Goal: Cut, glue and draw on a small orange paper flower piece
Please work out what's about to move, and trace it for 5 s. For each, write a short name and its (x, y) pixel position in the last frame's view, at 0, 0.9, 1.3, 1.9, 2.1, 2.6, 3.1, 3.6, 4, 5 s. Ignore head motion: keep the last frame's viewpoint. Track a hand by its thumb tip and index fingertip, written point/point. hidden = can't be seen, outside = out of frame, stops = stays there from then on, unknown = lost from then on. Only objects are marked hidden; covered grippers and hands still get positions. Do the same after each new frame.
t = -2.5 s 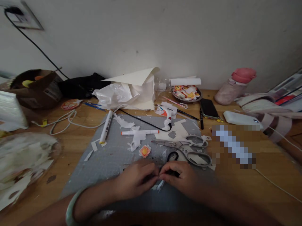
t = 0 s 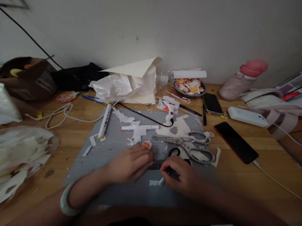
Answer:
white hot glue gun: (170, 107) (167, 108) (190, 97) (181, 123) (178, 131) (174, 131) (172, 132) (170, 136) (171, 138) (168, 137)
left hand: (150, 163)/(153, 164) (142, 155)/(144, 156) (141, 156)/(143, 156) (139, 153)/(144, 156) (137, 148)/(144, 152) (138, 150)/(142, 153) (140, 151)/(143, 156) (141, 152)/(145, 157) (141, 152)/(146, 156) (143, 149)/(145, 154)
right hand: (165, 172)/(161, 174) (166, 111)/(173, 116) (181, 103)/(181, 106) (178, 131)/(181, 123) (176, 135)/(178, 129) (175, 132)/(177, 129) (174, 131)/(176, 130) (171, 133)/(174, 133) (171, 133)/(174, 135) (172, 130)/(172, 133)

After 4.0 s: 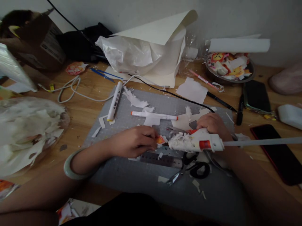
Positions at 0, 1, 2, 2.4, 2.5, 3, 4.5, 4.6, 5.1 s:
white hot glue gun: (195, 142) (193, 141) (195, 139) (204, 132) (211, 126) (227, 95) (195, 105) stops
left hand: (152, 147)/(157, 152) (155, 145)/(157, 150) (155, 145)/(157, 150) (155, 145)/(157, 150) (155, 146)/(157, 150) (155, 146)/(157, 150) (159, 148)/(162, 149) stops
right hand: (193, 130)/(196, 134) (196, 129)/(196, 132) (198, 128)/(198, 132) (197, 124)/(203, 126) (199, 123)/(208, 123) (211, 104)/(210, 108) (166, 150)/(164, 148) (165, 150)/(164, 148) (169, 147)/(167, 149)

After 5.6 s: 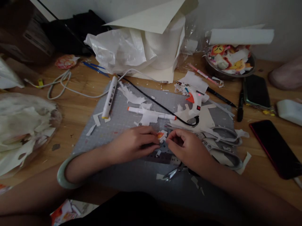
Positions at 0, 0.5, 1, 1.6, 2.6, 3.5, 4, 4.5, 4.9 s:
black-handled small scissors: (176, 171) (176, 171) (176, 171) (176, 171) (176, 171) (191, 171) (192, 164) stops
right hand: (167, 141)/(168, 144) (168, 141)/(167, 144) (167, 141)/(168, 144) (168, 142)/(169, 146) (176, 145)/(177, 148) (173, 161)/(167, 158) (173, 145)/(176, 156) (171, 147)/(179, 162) (169, 146)/(173, 158)

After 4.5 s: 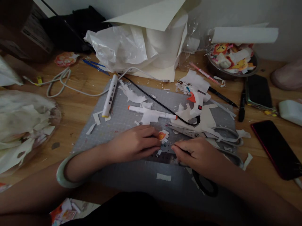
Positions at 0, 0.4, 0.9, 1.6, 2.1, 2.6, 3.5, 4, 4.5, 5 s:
orange paper flower piece: (163, 136) (163, 136) (163, 136) (165, 137) (164, 135) (164, 135) (163, 137) (164, 138) (167, 142) (169, 182)
black-handled small scissors: (194, 166) (193, 164) (192, 164) (190, 160) (191, 160) (190, 159) (188, 156) (190, 155) (195, 167) (195, 167)
left hand: (158, 149)/(159, 148) (157, 149)/(158, 148) (157, 148)/(161, 146) (158, 150)/(162, 148) (158, 147)/(164, 145) (158, 147)/(163, 146) (154, 150)/(163, 148) (157, 147)/(165, 144) (155, 148)/(165, 145) (154, 183)/(151, 190)
right hand: (172, 147)/(179, 162) (169, 146)/(174, 158) (170, 145)/(172, 155) (178, 148)/(177, 146) (176, 148)/(172, 150) (174, 149)/(170, 150) (177, 149)/(173, 149) (181, 148)/(181, 150) (176, 147)/(180, 143) (170, 183)/(174, 183)

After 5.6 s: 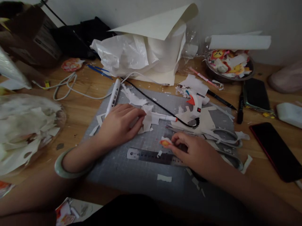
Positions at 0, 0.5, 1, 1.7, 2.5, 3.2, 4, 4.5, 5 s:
left hand: (143, 118)/(145, 118) (160, 156)/(159, 151) (162, 149)/(162, 151) (152, 132)/(147, 139) (159, 148)/(165, 146) (161, 149)/(163, 146) (159, 143)/(161, 145) stops
right hand: (167, 146)/(171, 149) (168, 140)/(174, 144) (166, 154)/(165, 146) (178, 138)/(178, 140) (170, 143)/(168, 143) (172, 143)/(169, 143) (170, 143)/(169, 146) (166, 141)/(167, 145) (169, 140)/(172, 144)

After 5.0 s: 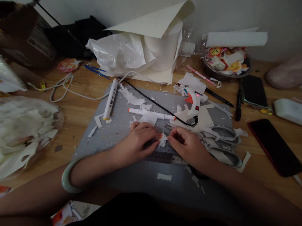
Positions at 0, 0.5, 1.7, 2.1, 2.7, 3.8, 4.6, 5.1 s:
white hot glue gun: (193, 101) (193, 101) (193, 101) (193, 101) (193, 101) (196, 94) (207, 133) (198, 134)
left hand: (158, 142)/(158, 143) (158, 142)/(164, 142) (160, 145)/(162, 147) (160, 144)/(162, 146) (160, 143)/(162, 144) (161, 145)/(163, 147) (159, 143)/(160, 145) (159, 142)/(159, 144)
right hand: (169, 138)/(171, 142) (170, 141)/(169, 142) (166, 147)/(165, 150) (166, 146)/(164, 144) (165, 148)/(162, 148) (190, 103)/(200, 111) (205, 137)/(208, 122) (194, 131)/(197, 122)

